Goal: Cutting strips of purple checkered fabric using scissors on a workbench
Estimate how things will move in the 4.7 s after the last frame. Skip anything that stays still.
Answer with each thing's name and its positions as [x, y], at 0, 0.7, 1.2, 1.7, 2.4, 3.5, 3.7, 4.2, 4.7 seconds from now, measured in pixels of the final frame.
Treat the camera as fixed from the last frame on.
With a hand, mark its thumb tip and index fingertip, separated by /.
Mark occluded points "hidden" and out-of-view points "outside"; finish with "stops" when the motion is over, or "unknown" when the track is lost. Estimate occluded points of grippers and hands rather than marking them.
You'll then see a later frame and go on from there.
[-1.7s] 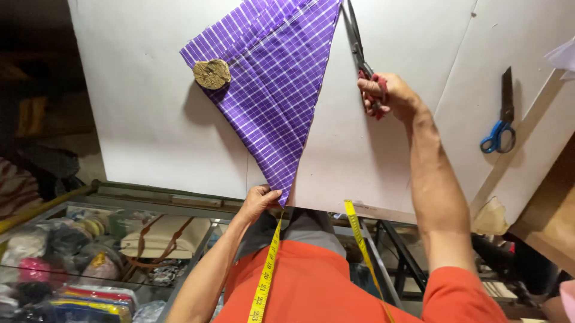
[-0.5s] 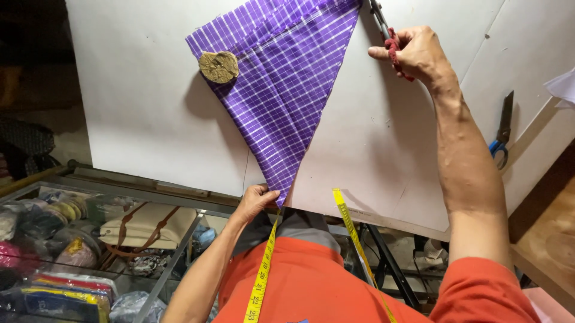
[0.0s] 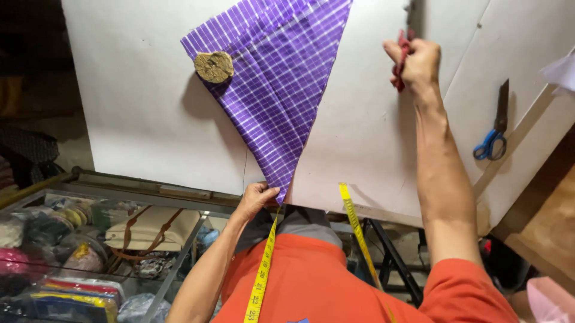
red-handled tailor's scissors: [406, 36] [343, 208] [296, 241] [296, 237] [295, 225] [285, 215] [283, 211] [280, 204] [275, 199]
purple checkered fabric: [272, 83] [277, 136] [275, 138] [274, 136] [274, 137] [274, 128] [273, 129] [277, 123] [276, 128]
left hand: [279, 189]/[279, 192] [274, 182]/[277, 187] [274, 181]/[272, 180] [273, 180]/[271, 179] [274, 179]/[272, 181] [254, 164]/[273, 176] [252, 166]/[275, 179] [254, 164]/[275, 178] [250, 166]/[273, 182]
right hand: [383, 41]/[396, 58] [322, 222]/[326, 233] [279, 261]/[293, 264] [290, 260]/[303, 257] [287, 246]/[304, 249] [279, 240]/[293, 239] [276, 234]/[291, 234] [274, 227]/[290, 229] [271, 223]/[283, 225]

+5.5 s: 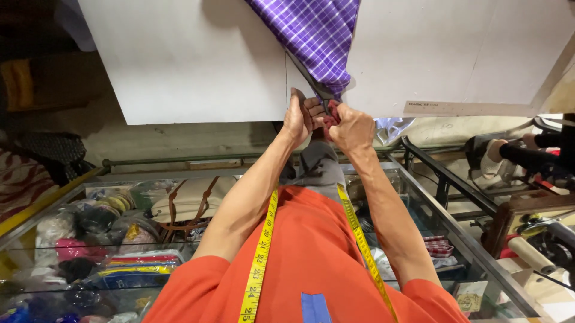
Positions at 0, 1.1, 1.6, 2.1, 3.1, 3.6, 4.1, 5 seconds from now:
red-handled tailor's scissors: [323, 93] [315, 87] [378, 149] [356, 156] [348, 152] [345, 148] [348, 148] [338, 151]
purple checkered fabric: [313, 27] [317, 32] [316, 46] [314, 41] [313, 38] [312, 37] [318, 38] [317, 34]
left hand: [290, 89]/[320, 102] [296, 93]/[317, 97] [308, 92]/[325, 103] [330, 101]/[328, 105] [330, 103]/[326, 108] [333, 104]/[328, 112] [325, 91]/[331, 92] [328, 75]/[331, 86]
right hand: [337, 125]/[340, 123] [318, 118]/[326, 113] [358, 171]/[368, 184] [345, 174]/[353, 184] [341, 176]/[344, 187] [337, 171]/[344, 181] [340, 173]/[353, 183] [325, 170]/[339, 178]

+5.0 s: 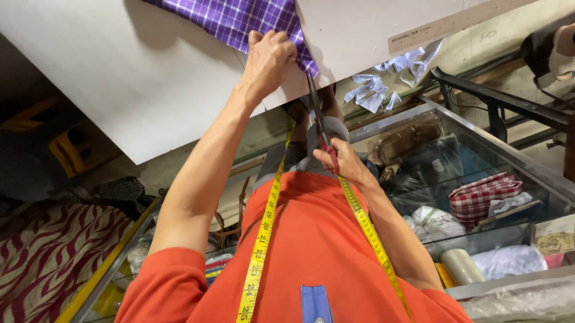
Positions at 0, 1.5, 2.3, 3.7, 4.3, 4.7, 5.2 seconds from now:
red-handled tailor's scissors: [322, 127] [320, 131] [318, 127] [312, 107] [309, 102] [306, 97] [303, 89]
purple checkered fabric: [247, 16] [252, 20] [259, 26] [249, 11] [245, 11] [245, 10] [240, 5]
left hand: [279, 52]/[287, 63] [284, 64]/[291, 63] [279, 58]/[279, 41] [279, 58]/[273, 37] stops
right hand: [314, 152]/[333, 155] [312, 153]/[328, 155] [309, 147]/[326, 149] [302, 135]/[323, 141] [297, 125]/[318, 132] [296, 123]/[316, 129] [291, 115]/[308, 121]

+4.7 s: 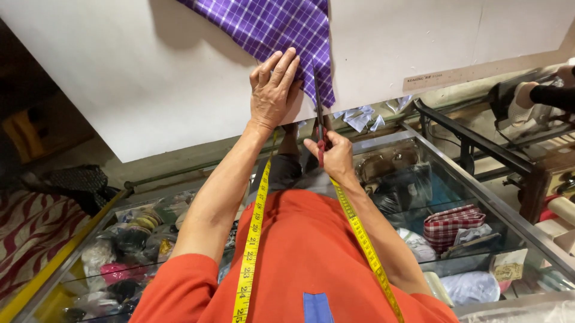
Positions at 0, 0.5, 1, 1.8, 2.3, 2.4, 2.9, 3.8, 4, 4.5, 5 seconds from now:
red-handled tailor's scissors: [320, 118] [318, 111] [318, 100] [315, 75] [314, 62] [314, 62] [315, 49] [320, 51] [319, 46] [320, 57] [318, 50]
purple checkered fabric: [277, 25] [273, 19] [267, 14] outside outside outside outside outside outside outside outside
left hand: [300, 78]/[298, 58] [300, 78]/[298, 58] [300, 79]/[298, 58] [300, 78]/[298, 57] [299, 79]/[297, 58] [299, 79]/[297, 58] [297, 78]/[297, 57] outside outside outside outside
right hand: [306, 142]/[325, 151] [303, 134]/[318, 142] [303, 124]/[318, 135] [300, 102]/[316, 114] [297, 92]/[313, 105] [297, 90]/[313, 104] [296, 78]/[312, 92] [304, 81]/[325, 90] [303, 77]/[326, 84] [306, 79]/[323, 85] [298, 73]/[322, 80]

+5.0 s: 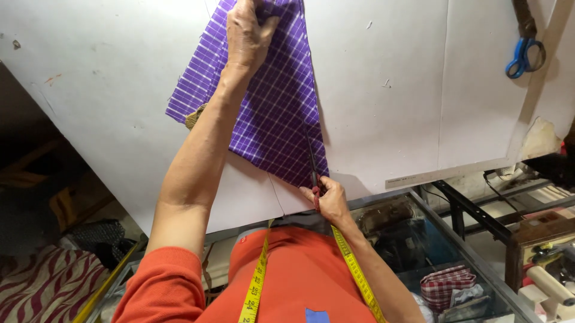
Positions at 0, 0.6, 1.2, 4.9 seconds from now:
red-handled tailor's scissors: [314, 172] [314, 173] [313, 172] [311, 154]
purple checkered fabric: [271, 94] [270, 95] [271, 94] [269, 112]
left hand: [274, 18]/[271, 6] [280, 14]/[263, 22] [280, 11]/[271, 3] [269, 40]/[276, 26]
right hand: [300, 189]/[318, 195] [300, 189]/[317, 194] [300, 189]/[317, 193] [299, 177]/[312, 178]

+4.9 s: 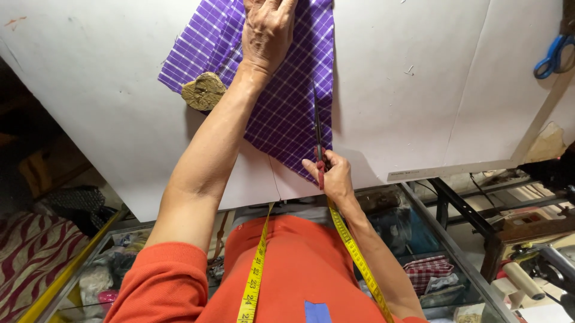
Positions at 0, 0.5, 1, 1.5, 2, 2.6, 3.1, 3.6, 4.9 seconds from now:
red-handled tailor's scissors: [319, 139] [317, 129] [317, 116] [316, 101] [316, 83] [315, 65] [312, 50] [313, 38] [347, 11]
right hand: [303, 162]/[317, 164] [301, 154]/[312, 153] [300, 145]/[314, 149] [299, 131]/[319, 139] [298, 115]/[315, 122] [298, 101]/[319, 113] [295, 87]/[320, 100] [294, 73]/[320, 87] [328, 32]/[333, 41]

